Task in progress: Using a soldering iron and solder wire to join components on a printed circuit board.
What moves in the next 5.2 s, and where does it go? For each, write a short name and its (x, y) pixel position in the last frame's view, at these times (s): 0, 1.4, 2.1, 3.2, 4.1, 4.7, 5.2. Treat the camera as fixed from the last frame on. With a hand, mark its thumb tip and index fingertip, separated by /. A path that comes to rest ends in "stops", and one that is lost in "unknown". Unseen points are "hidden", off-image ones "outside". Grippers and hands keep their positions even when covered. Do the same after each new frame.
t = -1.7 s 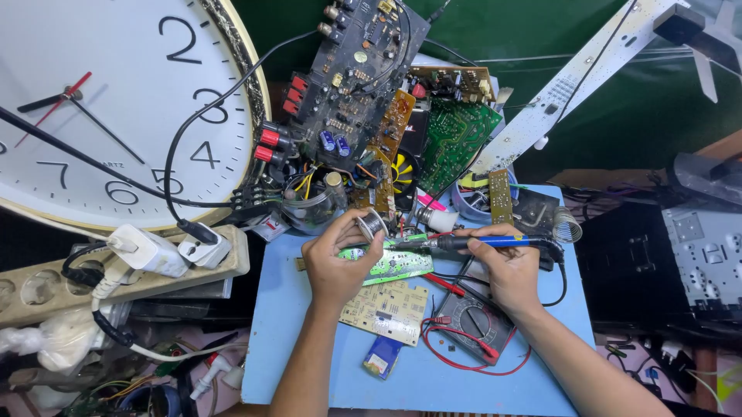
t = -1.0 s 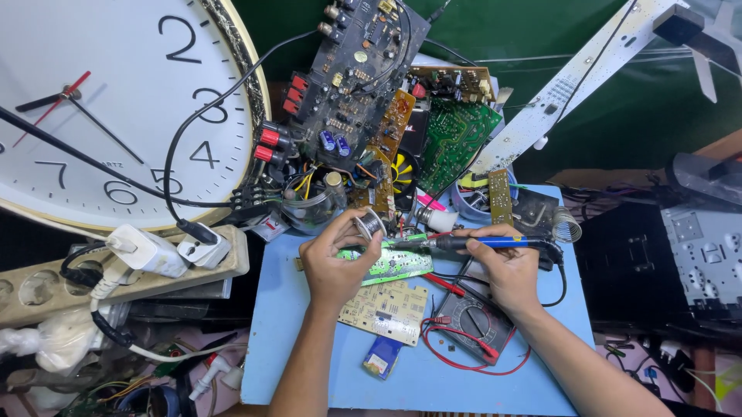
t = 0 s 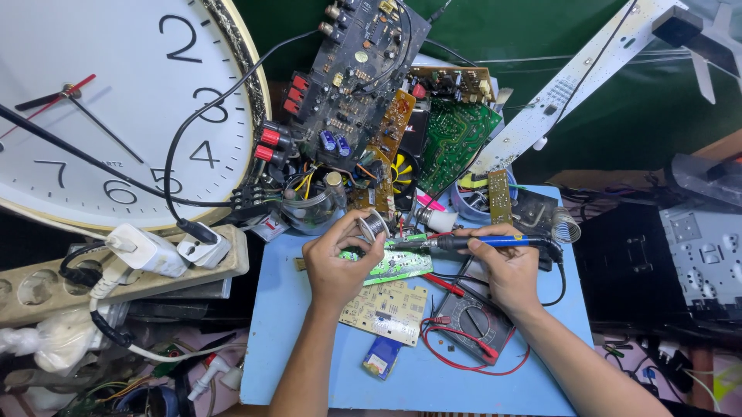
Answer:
right hand: (466, 239)/(471, 234) (469, 234)/(474, 230) (473, 238)/(477, 235) (475, 235)/(480, 232) (475, 234)/(476, 239) (478, 233)/(475, 239) (481, 230)/(480, 237)

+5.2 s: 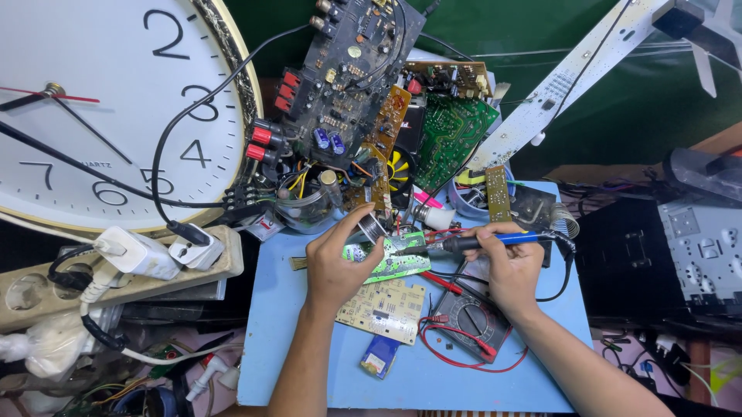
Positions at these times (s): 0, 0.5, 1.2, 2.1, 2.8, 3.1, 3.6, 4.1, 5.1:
blue-handled soldering iron: (477, 242) (483, 242) (543, 247) (514, 301) (469, 235) (478, 235) (473, 241) (470, 241) (469, 247)
solder wire spool: (372, 228) (357, 223) (353, 230) (356, 233) (374, 234) (376, 227) (371, 231) (367, 231) (380, 239)
left hand: (377, 237)/(372, 209) (361, 229)/(365, 203) (367, 243)/(365, 216) (377, 239)/(357, 213) (394, 259)/(371, 223) (386, 244)/(371, 209) (383, 240)/(366, 221) (380, 244)/(372, 212) (391, 253)/(374, 232)
right hand: (479, 227)/(477, 235) (483, 228)/(481, 236) (539, 236)/(539, 241) (512, 290)/(507, 290) (465, 235)/(480, 224) (476, 236)/(488, 225) (468, 243)/(485, 231) (465, 243)/(472, 231) (463, 243)/(468, 240)

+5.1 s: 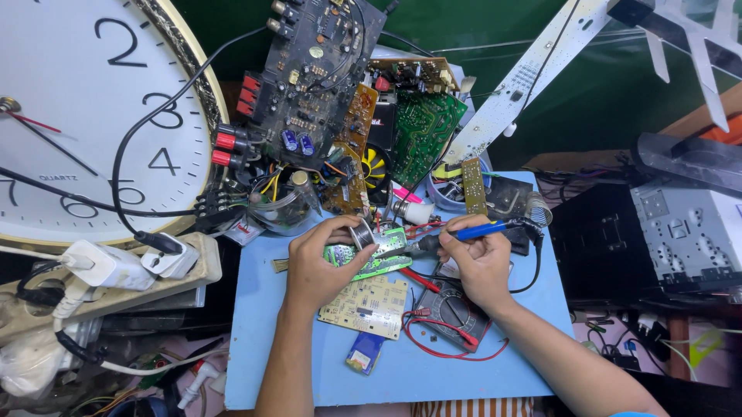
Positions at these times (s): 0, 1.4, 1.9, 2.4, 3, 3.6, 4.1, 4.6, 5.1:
blue-handled soldering iron: (450, 237) (463, 245) (443, 267) (416, 256) (410, 255) (466, 239) (447, 228) (458, 231) (456, 233)
solder wire spool: (362, 234) (353, 224) (346, 236) (361, 249) (354, 246) (355, 239) (358, 240) (363, 240) (368, 242)
small bright green circuit board: (371, 254) (371, 254) (371, 254) (374, 277) (374, 272) (374, 272) (383, 262) stops
left hand: (373, 247)/(356, 227) (365, 236)/(349, 214) (363, 250)/(340, 228) (381, 259)/(352, 248) (374, 250)/(348, 243) (371, 252)/(344, 230) (371, 251)/(354, 230) (373, 251)/(352, 233) (377, 252)/(359, 235)
right hand: (444, 233)/(449, 231) (459, 239)/(465, 239) (425, 264)/(413, 265) (390, 258)/(389, 254) (384, 265)/(384, 260) (461, 237)/(471, 231) (442, 231)/(452, 216) (453, 228)/(461, 221) (453, 225)/(455, 227)

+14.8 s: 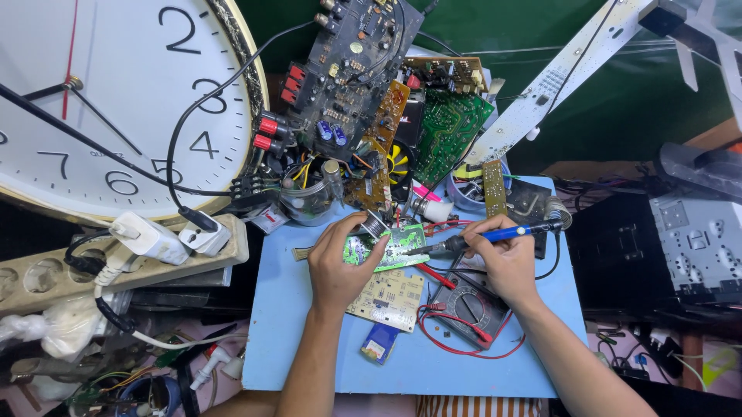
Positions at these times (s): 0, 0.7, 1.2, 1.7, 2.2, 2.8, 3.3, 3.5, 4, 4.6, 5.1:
left hand: (384, 234)/(365, 220) (384, 234)/(365, 220) (384, 235)/(365, 219) (385, 235)/(366, 221) (384, 234)/(366, 220) (385, 235)/(366, 220) (382, 233)/(367, 214) (380, 234)/(370, 211) (374, 242)/(369, 215) (379, 235)/(371, 215) (361, 226)/(366, 214)

